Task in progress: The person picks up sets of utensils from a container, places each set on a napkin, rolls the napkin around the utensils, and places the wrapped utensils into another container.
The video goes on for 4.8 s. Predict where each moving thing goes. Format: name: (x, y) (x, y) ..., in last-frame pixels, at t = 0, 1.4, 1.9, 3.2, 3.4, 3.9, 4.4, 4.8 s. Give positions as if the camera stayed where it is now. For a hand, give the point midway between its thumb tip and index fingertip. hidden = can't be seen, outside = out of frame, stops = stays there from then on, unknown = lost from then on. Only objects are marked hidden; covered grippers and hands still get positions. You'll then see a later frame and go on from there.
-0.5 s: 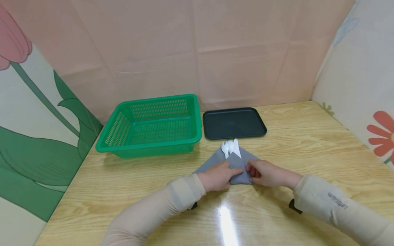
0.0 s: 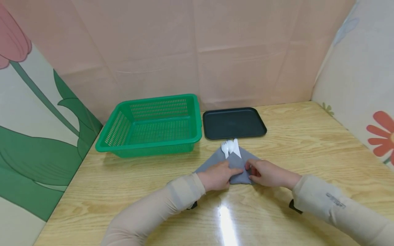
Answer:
right hand: (255, 175) (262, 171) (263, 170) (252, 167) (251, 166) (249, 167) stops

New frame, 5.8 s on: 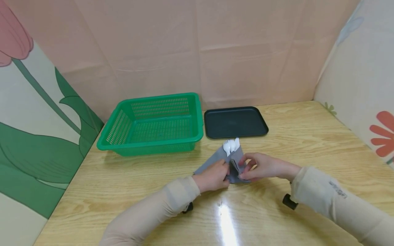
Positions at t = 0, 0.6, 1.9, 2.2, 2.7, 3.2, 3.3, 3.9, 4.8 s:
left hand: (235, 180) (233, 179) (230, 173) (232, 173) (232, 175) stops
right hand: (247, 172) (243, 175) (241, 176) (241, 176) (239, 175) stops

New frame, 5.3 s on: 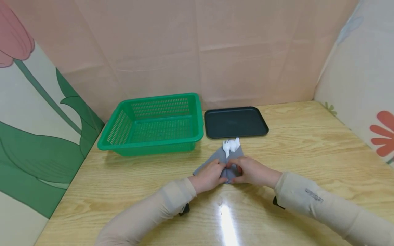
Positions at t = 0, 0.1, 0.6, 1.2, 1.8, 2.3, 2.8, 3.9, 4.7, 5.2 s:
left hand: (234, 175) (234, 177) (234, 177) (233, 176) (232, 175) (229, 172) (214, 170) (207, 171) (212, 164) (224, 163)

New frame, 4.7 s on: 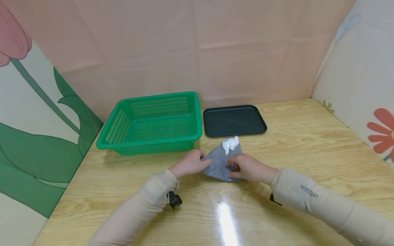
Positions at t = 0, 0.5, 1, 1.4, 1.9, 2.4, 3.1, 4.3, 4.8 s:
gray cloth napkin: (222, 164) (224, 164) (227, 164) (228, 164) (230, 164) (231, 164) (232, 164) stops
left hand: (212, 162) (223, 161) (229, 161) (230, 160) (234, 159) (238, 159) (242, 160) (248, 161) (250, 162)

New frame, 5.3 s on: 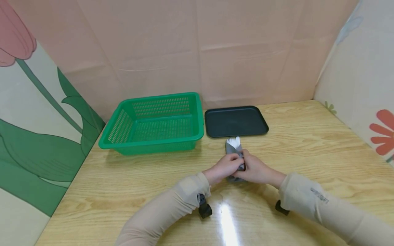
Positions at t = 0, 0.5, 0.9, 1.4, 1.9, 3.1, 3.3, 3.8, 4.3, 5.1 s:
left hand: (252, 163) (250, 159) (239, 166) (242, 169) (243, 169) (248, 168) (249, 171) (251, 172) (247, 168) (241, 164)
right hand: (242, 164) (243, 163) (245, 163) (245, 162) (244, 161) (258, 171) (257, 170) (252, 168) (248, 170) (248, 170)

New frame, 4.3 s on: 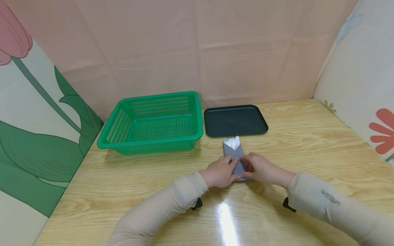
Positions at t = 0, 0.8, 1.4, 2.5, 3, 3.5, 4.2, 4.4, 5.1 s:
gray cloth napkin: (236, 163) (235, 163) (235, 163) (235, 163) (235, 163) (234, 161) (230, 151) (229, 151) (228, 149)
white plastic utensil set: (233, 143) (233, 143) (233, 143) (234, 142) (234, 141) (233, 138) (226, 127) (225, 127) (221, 125)
left hand: (246, 168) (241, 164) (236, 160) (239, 164) (238, 164) (237, 162) (241, 150) (240, 148) (237, 146)
right hand: (247, 169) (247, 169) (247, 169) (247, 169) (247, 170) (246, 170) (243, 163) (242, 162) (246, 158)

